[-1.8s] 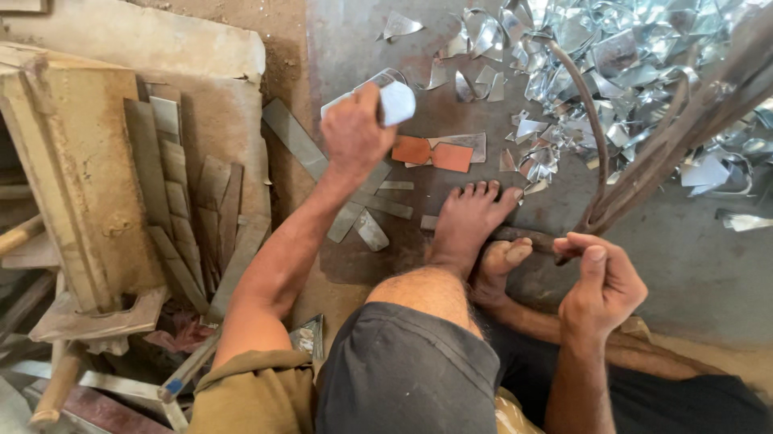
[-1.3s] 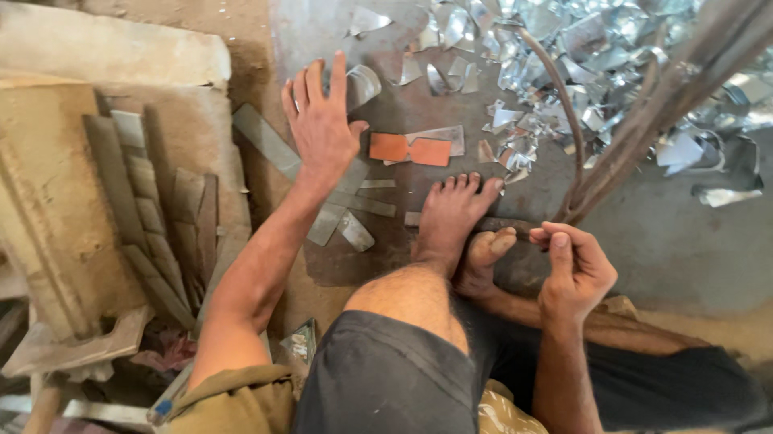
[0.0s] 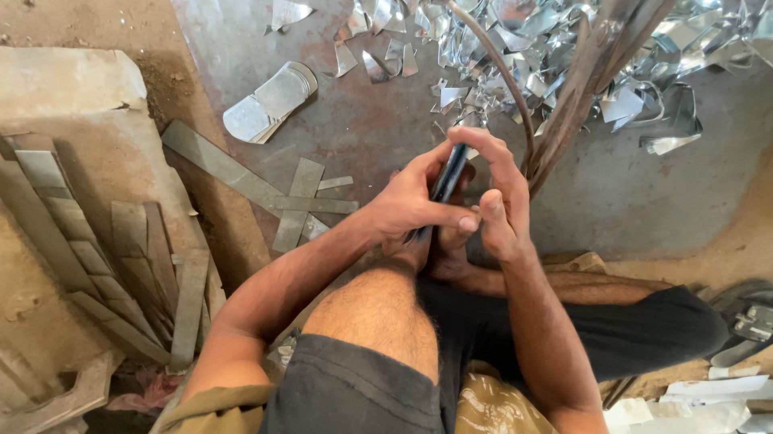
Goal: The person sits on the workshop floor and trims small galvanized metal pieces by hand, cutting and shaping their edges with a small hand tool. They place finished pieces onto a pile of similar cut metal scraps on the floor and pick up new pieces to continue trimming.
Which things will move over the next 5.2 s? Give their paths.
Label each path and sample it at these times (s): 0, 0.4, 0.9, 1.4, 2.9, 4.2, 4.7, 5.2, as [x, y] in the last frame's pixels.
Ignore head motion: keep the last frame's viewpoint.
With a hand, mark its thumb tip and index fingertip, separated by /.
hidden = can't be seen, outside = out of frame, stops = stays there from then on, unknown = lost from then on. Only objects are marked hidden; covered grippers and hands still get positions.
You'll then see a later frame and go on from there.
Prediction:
orange notched template: [430, 158] [467, 175] [482, 195] [489, 178] outside outside outside outside
rectangular galvanized metal blanks: [443, 187] [468, 183] [483, 203] [494, 186] hidden hidden hidden hidden
large iron shears: [582, 78] [582, 78] [582, 78] [582, 78] [582, 78] [594, 70] [594, 65] [619, 37]
left hand: [471, 227]/[479, 149] [512, 201]/[497, 135] [468, 247]/[495, 155] [474, 235]/[492, 138] outside outside/[592, 21] outside outside
right hand: [489, 203]/[469, 129] [428, 235]/[478, 152] [431, 242]/[516, 166] [441, 232]/[527, 158] [489, 214]/[541, 179] [487, 242]/[510, 208] [492, 238]/[488, 223] [498, 257]/[570, 217]

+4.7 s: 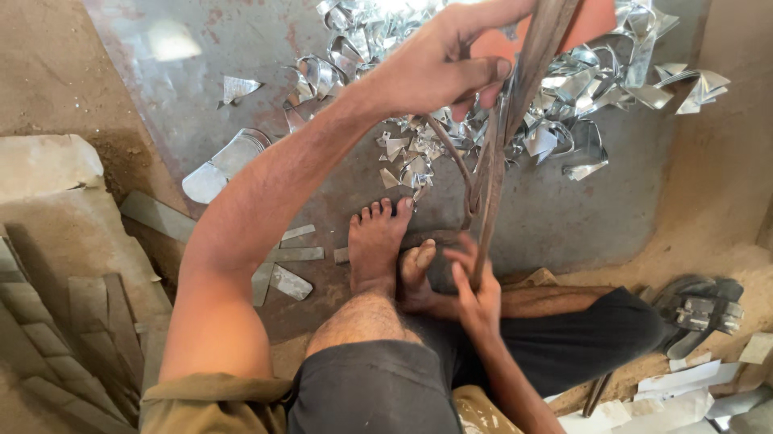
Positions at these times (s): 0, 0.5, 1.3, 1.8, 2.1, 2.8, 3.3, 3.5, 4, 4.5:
orange notched template: [531, 34] outside [438, 171] [415, 229] [480, 193] [473, 203] [507, 63] outside [527, 25] [530, 29]
rectangular galvanized metal blanks: hidden hidden [390, 153] [412, 227] [478, 172] [473, 216] hidden hidden hidden hidden
left hand: [498, 60]/outside [457, 45]/[442, 63] [389, 170]/[393, 133] [415, 243]/[437, 188] [435, 218]/[468, 158] [454, 241]/[483, 161] outside [494, 21]/outside [507, 50]/[540, 12] [511, 56]/outside
right hand: [455, 268]/[449, 254] [459, 288]/[515, 244] [395, 182]/[405, 161] [385, 271]/[430, 204] [453, 199]/[456, 188] [482, 200]/[484, 188] [445, 283]/[477, 239] [440, 294]/[439, 270] [443, 285]/[445, 261] [449, 267]/[463, 238]

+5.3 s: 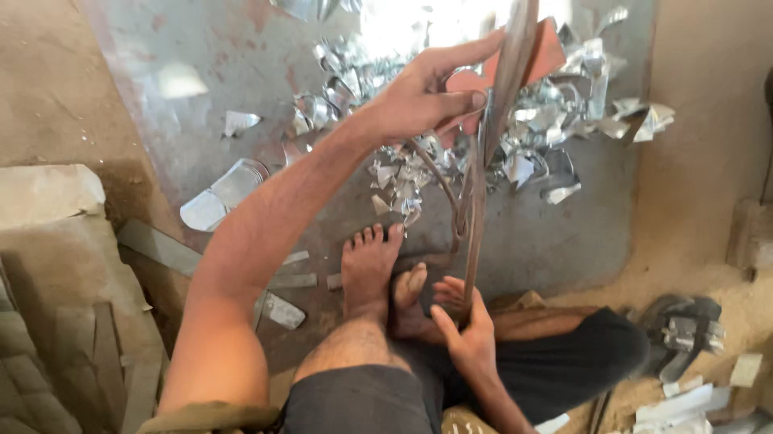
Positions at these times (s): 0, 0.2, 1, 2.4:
orange notched template: [498, 72] [404, 52] [288, 229] [330, 208]
left hand: [480, 85]/[504, 25] [416, 107]/[432, 83] [284, 215]/[277, 178] [403, 214]/[417, 186]
right hand: [437, 301]/[451, 275] [450, 295]/[488, 265] [399, 241]/[403, 217] [437, 244]/[432, 234]

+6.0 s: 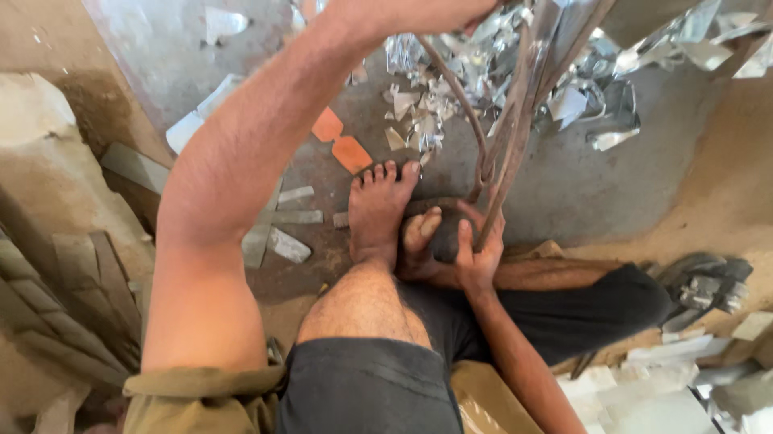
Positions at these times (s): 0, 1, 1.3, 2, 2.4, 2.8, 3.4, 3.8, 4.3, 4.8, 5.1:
rectangular galvanized metal blanks: hidden hidden [379, 133] [386, 143] [379, 141] [375, 146] [376, 150] [354, 139] [375, 173] [400, 156] [408, 137]
large iron shears: [528, 90] [527, 72] stops
left hand: outside/[483, 24] outside [348, 155]/[355, 129] [362, 178]/[375, 146] [356, 175]/[369, 141] [349, 172]/[361, 141] [353, 179]/[366, 147] [326, 149]/[331, 128] [359, 174]/[375, 160] [373, 152]/[372, 96] [411, 145]/[423, 135]
right hand: [462, 221]/[461, 205] [455, 249]/[492, 233] [364, 150]/[360, 156] [373, 169]/[381, 164] [369, 153]/[374, 157] [369, 162]/[376, 163] [367, 166]/[371, 165] [391, 154]/[396, 131] [397, 187]/[401, 138] [416, 181]/[423, 176] [415, 177]/[424, 178]

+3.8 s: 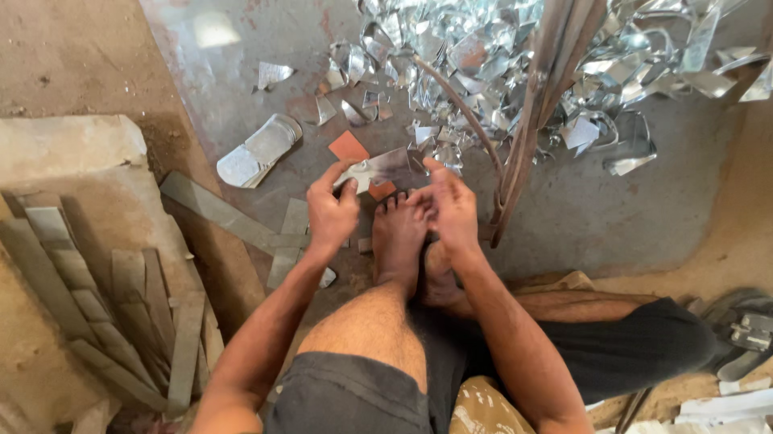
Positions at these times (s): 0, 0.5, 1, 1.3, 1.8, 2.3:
rectangular galvanized metal blanks: [379, 170] [398, 200] [422, 183] [430, 166] [441, 226] [490, 211]
left hand: [354, 179]/[359, 160] [384, 200]/[399, 187] [397, 179]/[396, 129] [432, 173]/[444, 166] [446, 250]/[468, 224] [449, 219]/[480, 163]
right hand: [414, 184]/[419, 163] [420, 214]/[423, 168] [438, 206]/[444, 202] [437, 201]/[445, 202] [410, 245]/[456, 193] [478, 209]/[474, 201]

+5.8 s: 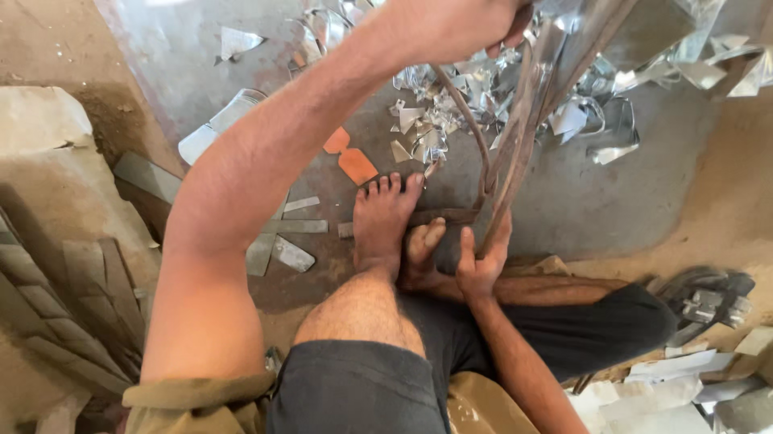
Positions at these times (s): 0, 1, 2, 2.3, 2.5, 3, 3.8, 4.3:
rectangular galvanized metal blanks: hidden hidden [381, 152] [378, 155] [379, 157] [373, 134] [383, 148] [404, 168]
left hand: [522, 17]/[509, 40] outside [347, 180]/[364, 150] [351, 183]/[367, 153] [350, 181]/[370, 152] [336, 162]/[349, 138] [366, 165]/[367, 139] [372, 169]/[389, 120]
right hand: [467, 233]/[495, 207] [459, 267]/[498, 243] [368, 158]/[367, 170] [369, 166]/[377, 172] [367, 165]/[377, 173] [395, 172]/[399, 165] [397, 163]/[403, 143] [402, 161]/[404, 146]

